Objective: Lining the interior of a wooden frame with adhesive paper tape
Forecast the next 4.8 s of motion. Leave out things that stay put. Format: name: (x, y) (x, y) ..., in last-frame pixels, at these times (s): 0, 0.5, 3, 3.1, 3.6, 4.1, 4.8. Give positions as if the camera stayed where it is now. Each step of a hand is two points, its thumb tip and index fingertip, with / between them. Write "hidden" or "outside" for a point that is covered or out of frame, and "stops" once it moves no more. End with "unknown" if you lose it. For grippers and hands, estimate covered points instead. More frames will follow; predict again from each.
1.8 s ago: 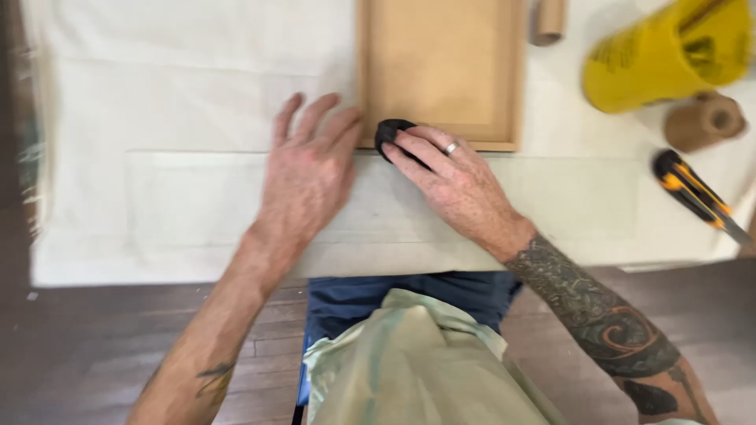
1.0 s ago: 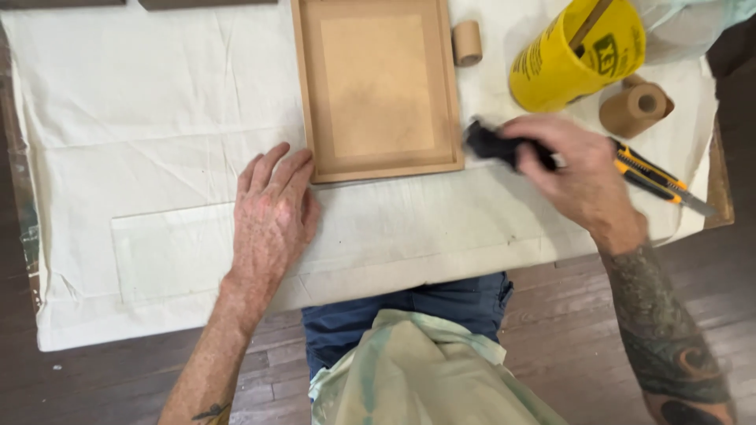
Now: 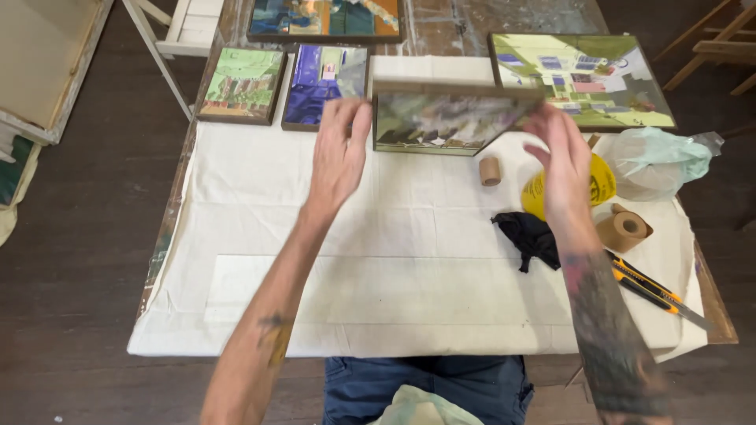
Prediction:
framed painting of hanging clothes: (449, 118) (442, 74) (405, 225) (394, 205) (404, 191) (416, 175) (421, 174)
left hand: (364, 104)/(374, 103) (381, 82)/(367, 63) (405, 341)/(301, 293) (386, 310)/(306, 264) (402, 261)/(407, 265) (461, 224)/(484, 243) (380, 186)/(363, 154)
right hand: (557, 117)/(543, 103) (514, 82)/(512, 73) (452, 178)/(435, 141) (444, 162)/(429, 131) (389, 136)/(365, 142) (373, 161)/(355, 173) (385, 135)/(380, 128)

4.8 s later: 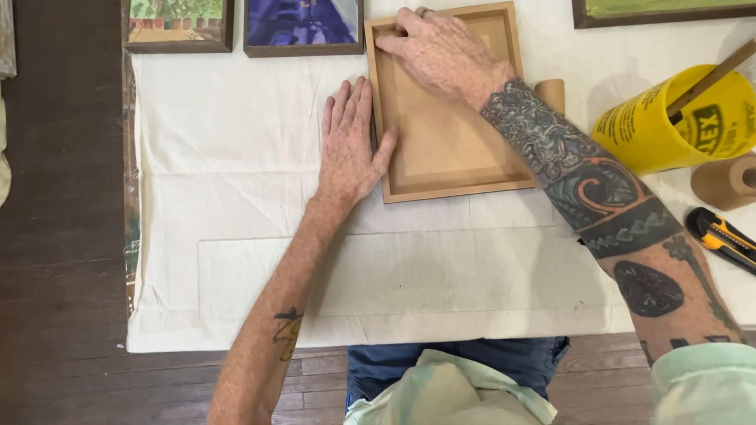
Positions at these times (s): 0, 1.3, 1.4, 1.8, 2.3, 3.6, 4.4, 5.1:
framed painting of hanging clothes: (449, 104) (458, 107) (456, 104) (466, 108) (467, 105) (533, 64) (532, 99) (414, 139)
left hand: (392, 130)/(367, 83) (400, 67)/(381, 73) (400, 67)/(385, 75) (402, 69)/(388, 68) (400, 68)/(390, 45) (450, 205)/(457, 50) (238, 238)/(325, 74) (300, 159)/(298, 118)
right hand: (395, 50)/(388, 39) (422, 35)/(391, 10) (421, 31)/(378, 14) (419, 35)/(391, 29) (532, 80)/(544, 11) (748, 121)/(691, 53) (734, 152)/(709, 61) (537, 167)/(528, 113)

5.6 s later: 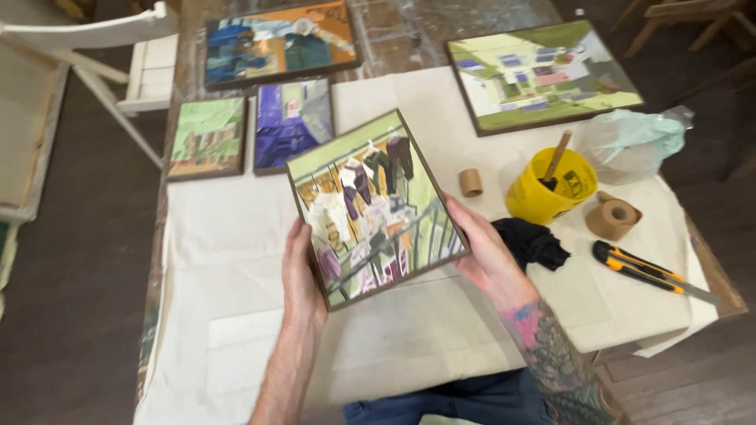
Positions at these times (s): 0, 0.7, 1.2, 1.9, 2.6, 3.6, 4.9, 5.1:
framed painting of hanging clothes: (373, 210) outside outside outside outside hidden hidden hidden
framed purple painting: (293, 122) (293, 122) (293, 122) (293, 122) (299, 92) (395, 226) stops
small curled strip of brown paper tape: (470, 182) (470, 182) (470, 182) (470, 182) (470, 182) (470, 182) (448, 262) (417, 280)
left hand: (310, 218)/(302, 206) (373, 207)/(372, 180) (377, 208)/(370, 171) (355, 187)/(351, 167) (284, 144)/(267, 146) (357, 254)/(324, 228) (443, 287)/(440, 245) (421, 305)/(411, 260)
right hand: (448, 206)/(434, 195) outside outside (343, 3)/(347, 16) (306, 31)/(325, 43) (471, 251)/(469, 222) (456, 295)/(455, 233) (430, 304)/(417, 255)

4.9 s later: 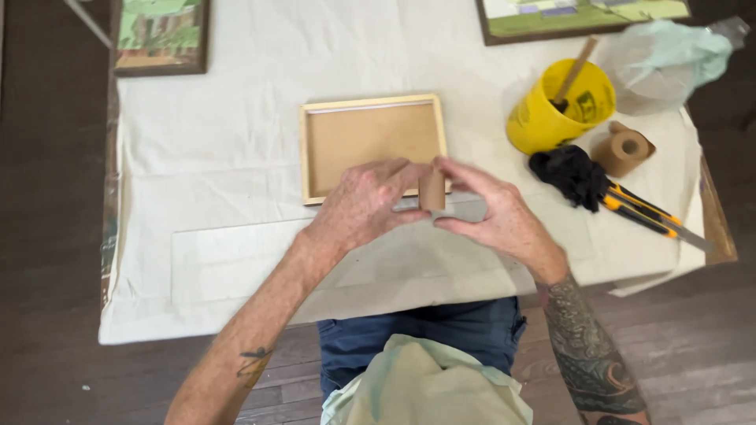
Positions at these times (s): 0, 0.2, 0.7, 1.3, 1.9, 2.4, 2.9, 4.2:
small curled strip of brown paper tape: (431, 189) (393, 206) (360, 173) (328, 170) (327, 168) (332, 168) (332, 168) (385, 166)
left hand: (423, 215)/(425, 169) (396, 232)/(390, 183) (349, 202)/(346, 168) (323, 206)/(315, 196) (320, 200)/(311, 187) (314, 189)/(314, 191) (311, 185)/(316, 187) (317, 198)/(312, 192)
right hand: (436, 224)/(442, 156) (408, 232)/(398, 178) (371, 206)/(367, 152) (338, 196)/(332, 154) (341, 194)/(336, 157) (346, 197)/(339, 161) (344, 198)/(340, 159) (468, 187)/(450, 150)

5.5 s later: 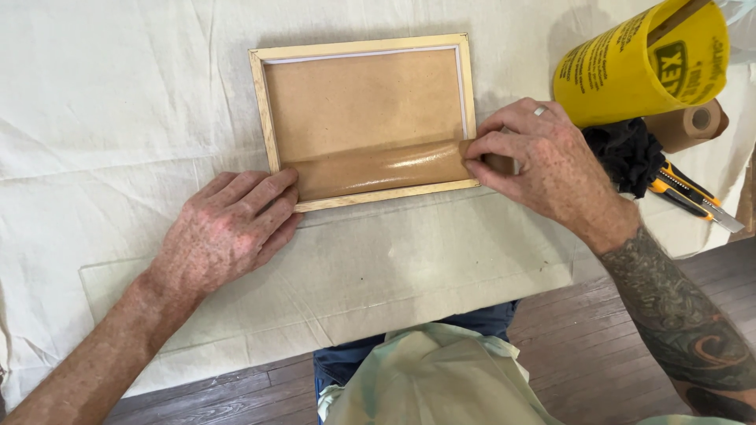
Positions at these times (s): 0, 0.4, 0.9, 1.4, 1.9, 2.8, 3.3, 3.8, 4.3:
small curled strip of brown paper tape: (396, 166) (395, 167) (397, 167) (396, 166) (396, 165) (475, 150) (525, 166) (539, 187) (537, 167)
left hand: (297, 213)/(292, 198) (296, 211)/(290, 200) (298, 211)/(290, 203) (295, 213)/(290, 201) (295, 211)/(286, 203) (454, 155)/(444, 132) (507, 170)/(504, 158) (519, 189)/(533, 144) (537, 148)/(534, 128)
right hand: (469, 164)/(471, 155) (467, 159)/(468, 149) (470, 160)/(468, 149) (469, 174)/(468, 151) (471, 175)/(468, 131) (499, 164)/(497, 150) (542, 188)/(558, 156) (564, 174)/(567, 158) (558, 164)/(567, 138)

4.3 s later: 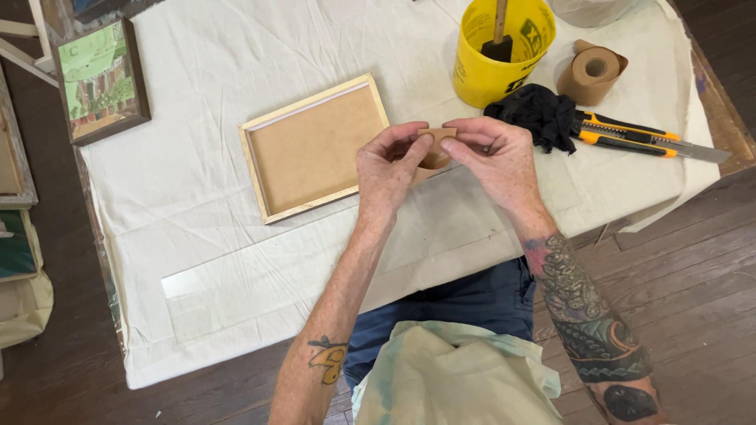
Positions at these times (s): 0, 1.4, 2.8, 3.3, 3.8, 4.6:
small curled strip of brown paper tape: (435, 151) (446, 152) (441, 164) (444, 158) (452, 154) (442, 171)
left hand: (432, 137)/(426, 124) (440, 136)/(437, 130) (432, 144)/(430, 135) (435, 152)/(435, 145) (448, 148)/(452, 145) (439, 157)/(443, 152)
right hand: (442, 144)/(446, 122) (465, 129)/(461, 122) (460, 147)/(456, 140) (455, 151)/(453, 145) (460, 150)/(458, 144) (457, 156)/(459, 150)

